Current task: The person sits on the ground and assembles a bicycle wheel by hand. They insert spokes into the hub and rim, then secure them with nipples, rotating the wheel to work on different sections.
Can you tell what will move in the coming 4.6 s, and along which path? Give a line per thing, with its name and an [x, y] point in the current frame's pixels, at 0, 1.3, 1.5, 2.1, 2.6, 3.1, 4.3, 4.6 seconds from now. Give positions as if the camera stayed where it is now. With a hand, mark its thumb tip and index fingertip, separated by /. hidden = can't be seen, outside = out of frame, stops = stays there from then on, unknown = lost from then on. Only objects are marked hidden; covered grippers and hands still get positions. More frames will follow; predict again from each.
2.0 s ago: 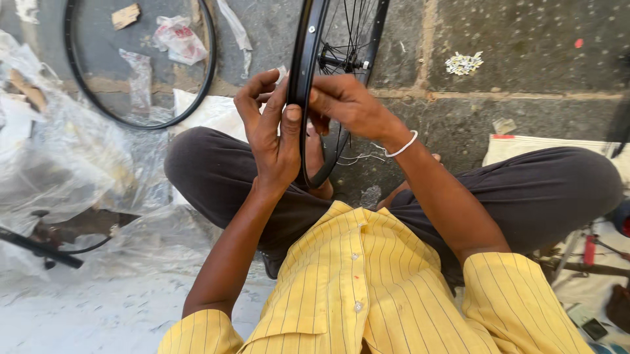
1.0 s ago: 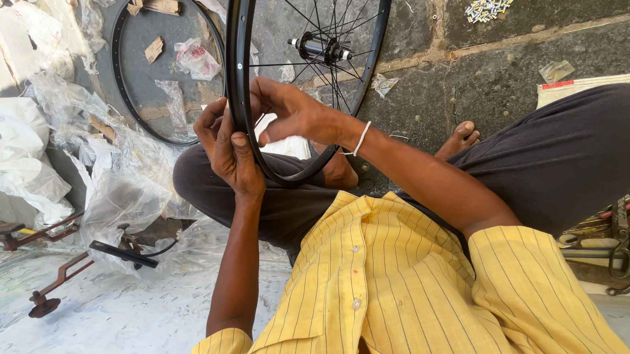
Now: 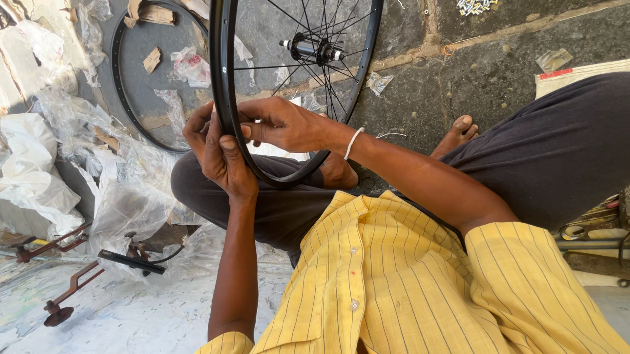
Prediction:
black spoked bicycle wheel: [310, 49] [317, 50] [312, 51] [297, 60] [293, 56] [328, 43] [328, 19] [315, 24]
left hand: [226, 139]/[219, 105] [225, 118]/[222, 93] [226, 108]/[232, 89] [247, 110]/[235, 65] [247, 108]/[233, 59] [247, 113]/[248, 114] [312, 127]/[283, 95] [308, 119]/[280, 88]
right hand: [241, 135]/[223, 118] [258, 103]/[266, 113] [260, 96]/[260, 110] [271, 82]/[272, 102] [273, 75]/[266, 88] [270, 86]/[262, 96] [305, 68]/[310, 59] [256, 50]/[253, 41]

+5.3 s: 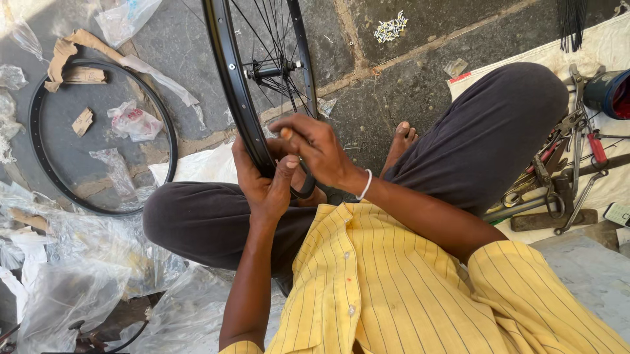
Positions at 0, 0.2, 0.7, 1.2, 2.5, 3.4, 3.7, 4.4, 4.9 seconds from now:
black spoked bicycle wheel: [268, 70] [267, 78] [269, 77] [271, 78] [283, 90] [272, 75] [277, 74] [271, 74] [264, 79]
left hand: [294, 158]/[253, 126] [291, 155]/[254, 129] [284, 147]/[245, 123] [276, 146]/[241, 123] [256, 155]/[233, 128] [267, 141]/[243, 117] [272, 142]/[248, 119] [276, 142]/[252, 122] [274, 144]/[245, 119]
right hand: [286, 130]/[280, 126] [284, 106]/[292, 103] [290, 91]/[282, 81] [290, 156]/[293, 145] [284, 261]/[275, 253] [297, 93]/[293, 81] [301, 95]/[301, 88] [276, 117]/[283, 114] [262, 118]/[266, 100]

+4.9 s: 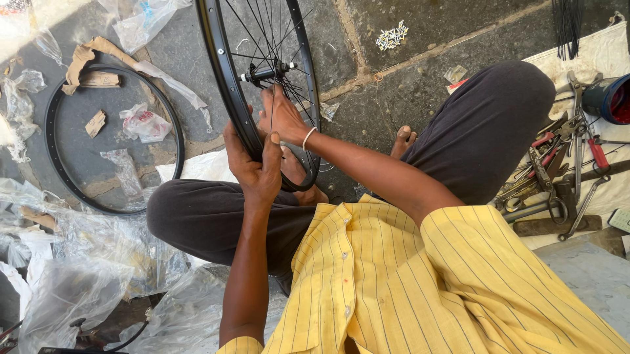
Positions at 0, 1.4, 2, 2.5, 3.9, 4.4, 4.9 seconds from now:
black spoked bicycle wheel: [265, 73] [269, 71] [274, 68] [267, 63] [261, 39] [242, 65] [247, 95]
left hand: [273, 134]/[245, 109] [272, 131]/[244, 106] [276, 133]/[249, 106] [261, 117]/[224, 84] [303, 135]/[280, 116] [293, 112]/[272, 112] [300, 116]/[278, 112]
right hand: [262, 113]/[267, 96] [296, 91]/[290, 79] [301, 99]/[297, 90] [268, 110]/[272, 99] [393, 31]/[395, 30] outside [265, 116]/[233, 92]

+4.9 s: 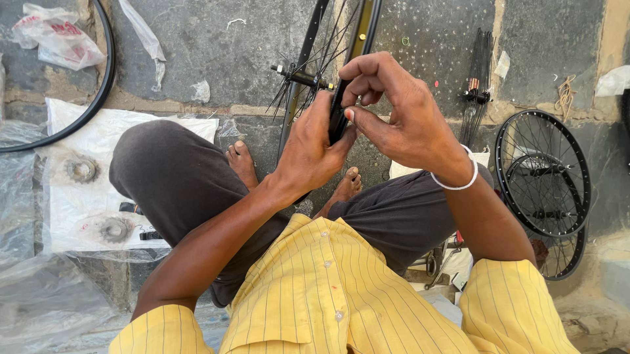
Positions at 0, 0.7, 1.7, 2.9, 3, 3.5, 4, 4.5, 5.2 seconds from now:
black spoked bicycle wheel: [317, 82] [306, 84] [325, 88] [353, 94] [352, 94] [343, 84] [335, 41] [336, 35] [331, 88]
small silver spoke nipple: [358, 99] [345, 110] hidden hidden hidden hidden hidden hidden hidden
left hand: [357, 124]/[340, 111] [362, 132]/[343, 109] [334, 108]/[332, 108] [296, 117]/[283, 85] [296, 118]/[281, 87] [308, 167]/[258, 107] [326, 121]/[306, 106] [343, 127]/[323, 102] [377, 130]/[355, 116]
right hand: [350, 110]/[347, 75] [350, 114]/[345, 87] [346, 101]/[332, 99] [295, 118]/[272, 124] [292, 132]/[273, 125] [333, 103]/[332, 80] [363, 110]/[370, 106] [360, 105]/[366, 101] [377, 108]/[372, 100]

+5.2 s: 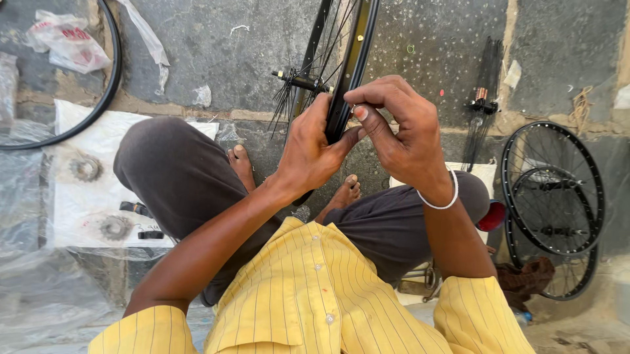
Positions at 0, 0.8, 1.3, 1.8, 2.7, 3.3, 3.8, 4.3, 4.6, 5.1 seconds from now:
black spoked bicycle wheel: [317, 84] [300, 94] [304, 94] [323, 88] [343, 97] [342, 105] [341, 97] [342, 94] [337, 95] [338, 81]
small silver spoke nipple: [352, 109] [339, 124] hidden hidden hidden hidden hidden hidden [266, 110] hidden
left hand: [365, 130]/[342, 114] [360, 139]/[343, 125] [308, 135]/[298, 101] [250, 129]/[251, 92] [323, 185]/[334, 144] [347, 214]/[359, 175] [274, 122]/[261, 82] [274, 108]/[275, 93] [270, 105]/[268, 88] [268, 134]/[251, 92]
right hand: [359, 105]/[355, 97] [344, 127]/[342, 103] [314, 115]/[301, 110] [263, 135]/[239, 107] [278, 153]/[249, 134] [282, 153]/[246, 136] [293, 109]/[264, 117] [275, 126]/[263, 113] [282, 106]/[263, 116] [281, 97]/[283, 91]

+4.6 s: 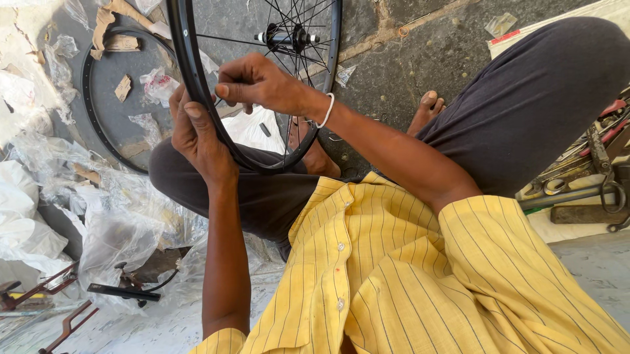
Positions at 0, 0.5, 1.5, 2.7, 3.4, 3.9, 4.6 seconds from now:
black spoked bicycle wheel: [282, 38] [266, 26] outside [228, 6] [229, 28] [253, 16] [274, 15]
left hand: [194, 104]/[205, 81] [215, 129]/[191, 95] [280, 55]/[255, 26] [292, 36]/[263, 35] [245, 63]/[260, 70] [191, 93]/[182, 62] [200, 99]/[191, 68]
right hand: [220, 92]/[228, 104] [256, 67]/[256, 58] [277, 26]/outside [246, 6]/outside [242, 23]/[246, 6] [213, 98]/[199, 92] [223, 95]/[201, 86]

